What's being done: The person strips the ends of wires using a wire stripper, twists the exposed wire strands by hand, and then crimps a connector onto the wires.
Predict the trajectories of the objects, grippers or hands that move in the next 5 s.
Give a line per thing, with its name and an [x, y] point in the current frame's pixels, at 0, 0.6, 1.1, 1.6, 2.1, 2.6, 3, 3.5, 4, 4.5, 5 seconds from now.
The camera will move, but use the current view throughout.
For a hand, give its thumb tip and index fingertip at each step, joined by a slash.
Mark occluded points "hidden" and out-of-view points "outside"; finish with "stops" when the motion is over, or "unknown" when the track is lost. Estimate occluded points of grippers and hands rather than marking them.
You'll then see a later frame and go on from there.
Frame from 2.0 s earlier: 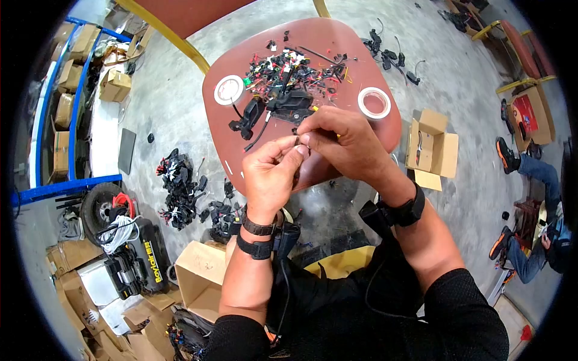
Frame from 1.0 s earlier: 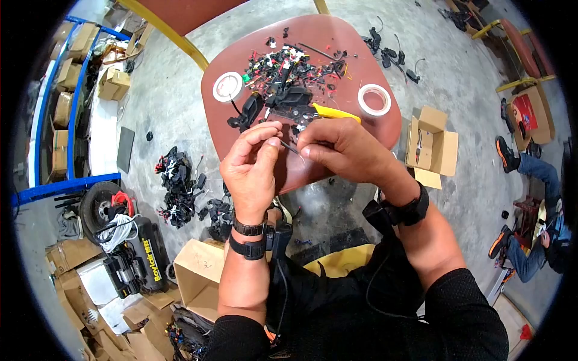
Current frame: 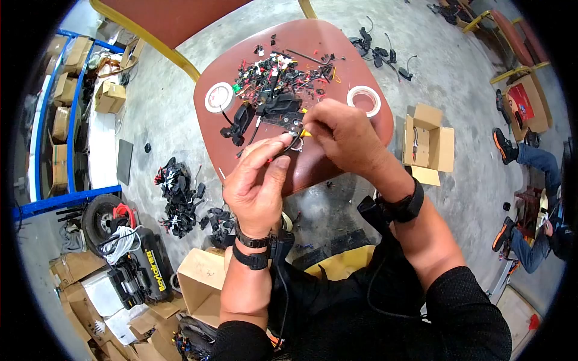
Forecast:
short black cable with red connector: [286, 148] [300, 148] [286, 153] [290, 149] [292, 153] [290, 155] [285, 149] [283, 148] [291, 150] [275, 150] [271, 146]
left hand: [284, 159]/[281, 145] [300, 154]/[297, 137] [280, 156]/[282, 143] [290, 157]/[288, 147] [292, 158]/[291, 154] [298, 152]/[296, 149] [283, 152]/[284, 141] [285, 155]/[283, 146] [294, 158]/[294, 150] [265, 149]/[266, 135] [261, 153]/[249, 128]
right hand: [312, 125]/[312, 121] [305, 125]/[304, 123] [302, 159]/[303, 154] [315, 136]/[317, 135] [310, 142]/[312, 137] [300, 150]/[300, 146] [306, 135]/[305, 131] [305, 137]/[295, 120] [303, 136]/[302, 132] [297, 160]/[298, 156] [304, 136]/[306, 133]

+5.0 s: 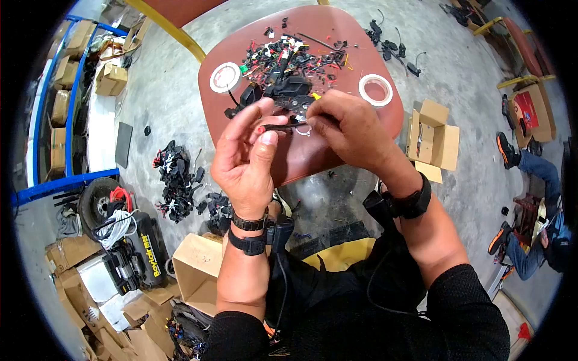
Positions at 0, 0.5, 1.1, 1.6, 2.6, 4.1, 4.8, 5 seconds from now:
short black cable with red connector: [281, 127] [299, 124] [306, 135] [298, 133] [267, 127] [270, 127] [305, 131] [310, 131]
left hand: [270, 133]/[259, 106] [296, 131]/[296, 115] [306, 141]/[311, 139] [293, 135]/[295, 127] [264, 127]/[247, 113] [263, 123]/[259, 112] [304, 146]/[301, 131] [313, 147]/[311, 132]
right hand: [315, 119]/[317, 117] [324, 101]/[327, 99] [319, 110]/[318, 104] [311, 131]/[310, 126] [313, 126]/[309, 122] [307, 137]/[309, 132] [324, 104]/[325, 102] [318, 110]/[318, 106]

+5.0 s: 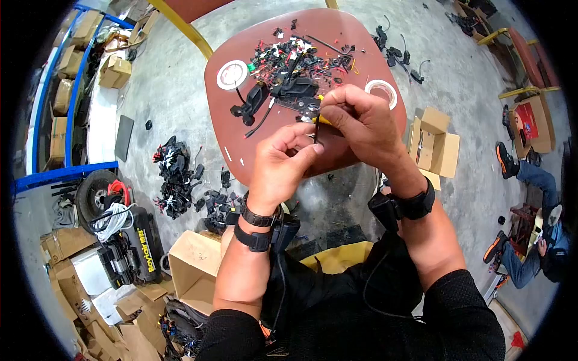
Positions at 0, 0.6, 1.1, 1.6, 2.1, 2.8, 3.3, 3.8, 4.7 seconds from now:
short black cable with red connector: [316, 132] [313, 135] [297, 133] [272, 129] [261, 124] [283, 127] hidden hidden [296, 125]
yellow-handled wire stripper: [316, 106] [316, 106] [316, 106] [316, 106] [310, 104] [339, 72] [358, 58] [358, 47] [346, 77]
black plastic switch unit with wire lead: [298, 88] [298, 88] [298, 88] [298, 88] [298, 88] [298, 88] [298, 88] [306, 88] [264, 98]
left hand: [318, 148]/[316, 133] [311, 141]/[310, 135] [304, 139]/[304, 134] [278, 131]/[278, 124] [270, 131]/[268, 123] [285, 135]/[282, 125] [290, 91]/[283, 82] [300, 69]/[296, 59] [254, 94]/[242, 87]
right hand: [325, 111]/[325, 108] [324, 127]/[322, 126] [338, 102]/[334, 104] [320, 113]/[319, 107] [327, 122]/[321, 104] [351, 76]/[341, 72] [354, 74]/[349, 65] [349, 70]/[346, 59] [338, 92]/[329, 81]

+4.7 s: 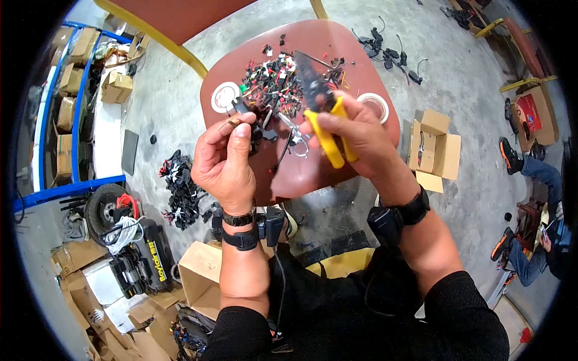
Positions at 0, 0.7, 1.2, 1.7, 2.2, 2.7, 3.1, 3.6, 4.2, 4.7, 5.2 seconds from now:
yellow-handled wire stripper: [323, 108] [282, 170] [283, 165] [284, 160] [284, 165] [284, 166] [284, 166] [284, 168] [280, 169] stops
black plastic switch unit with wire lead: [254, 125] [264, 178] [272, 170] hidden hidden hidden hidden hidden [257, 155] [253, 149] [248, 149]
left hand: [241, 127]/[229, 120] [241, 176]/[240, 168] [255, 166]/[253, 160] [253, 165]/[251, 160] [257, 165]/[253, 161] [257, 165]/[254, 161] [258, 166]/[257, 163] [264, 168]/[260, 165] [262, 169]/[257, 165] [265, 173]/[257, 170] [266, 174]/[257, 170]
right hand: [322, 117]/[314, 105] [285, 182]/[274, 168] [289, 182]/[276, 165] [290, 181]/[291, 171] [293, 184]/[284, 165] [293, 183]/[282, 160] [292, 182]/[282, 158] [294, 183]/[283, 158] [299, 171]/[280, 144] stops

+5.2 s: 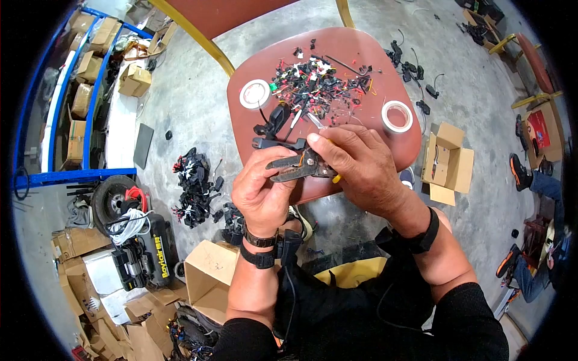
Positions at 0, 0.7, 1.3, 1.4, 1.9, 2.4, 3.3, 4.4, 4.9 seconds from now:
yellow-handled wire stripper: [316, 164] [316, 162] [320, 157] [319, 156] [320, 153] [314, 146] [339, 124] [333, 135] [329, 142]
black plastic switch unit with wire lead: [278, 144] [278, 148] hidden hidden hidden hidden [285, 132] [292, 135] [302, 164]
left hand: [299, 167]/[291, 162] [297, 165]/[291, 158] [307, 158]/[295, 157] [307, 157]/[294, 155] [310, 153]/[295, 156] [304, 147]/[289, 150] [270, 140]/[270, 120] [286, 142]/[282, 129] [290, 142]/[290, 132]
right hand: [332, 163]/[315, 138] [333, 162]/[315, 140] [320, 172]/[313, 148] [319, 174]/[313, 150] [319, 170]/[317, 146] [314, 163]/[312, 140] [343, 122]/[329, 131] [336, 151]/[327, 144] [330, 161]/[323, 145]

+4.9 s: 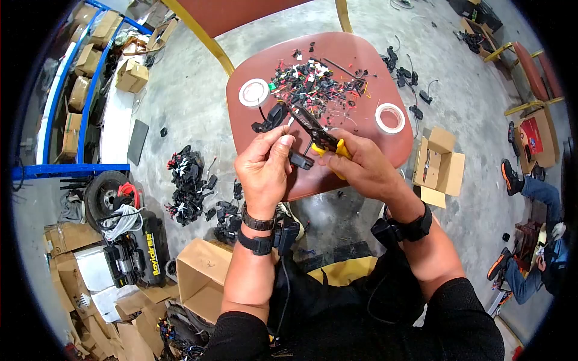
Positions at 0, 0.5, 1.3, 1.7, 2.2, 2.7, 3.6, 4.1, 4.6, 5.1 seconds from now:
yellow-handled wire stripper: [325, 140] [324, 143] [321, 145] [318, 150] [316, 151] [315, 152] [318, 150] [321, 149] [322, 140] [329, 125]
black plastic switch unit with wire lead: [299, 160] [308, 164] [312, 155] [305, 146] [295, 132] [295, 135] [294, 134] [315, 166] [317, 162] [324, 144]
left hand: [288, 139]/[289, 129] [299, 143]/[300, 135] [300, 146]/[301, 142] [298, 147]/[298, 143] [298, 151]/[295, 146] [299, 152]/[294, 146] [303, 150]/[299, 142] [313, 149]/[299, 154] [318, 142]/[301, 146] [321, 123]/[308, 131]
right hand: [326, 158]/[319, 143] [327, 156]/[325, 143] [336, 157]/[327, 132] [334, 156]/[323, 129] [334, 153]/[320, 127] [332, 154]/[317, 129] [332, 160]/[320, 137] [326, 163]/[320, 142] [329, 153]/[325, 135] [333, 135]/[330, 119]

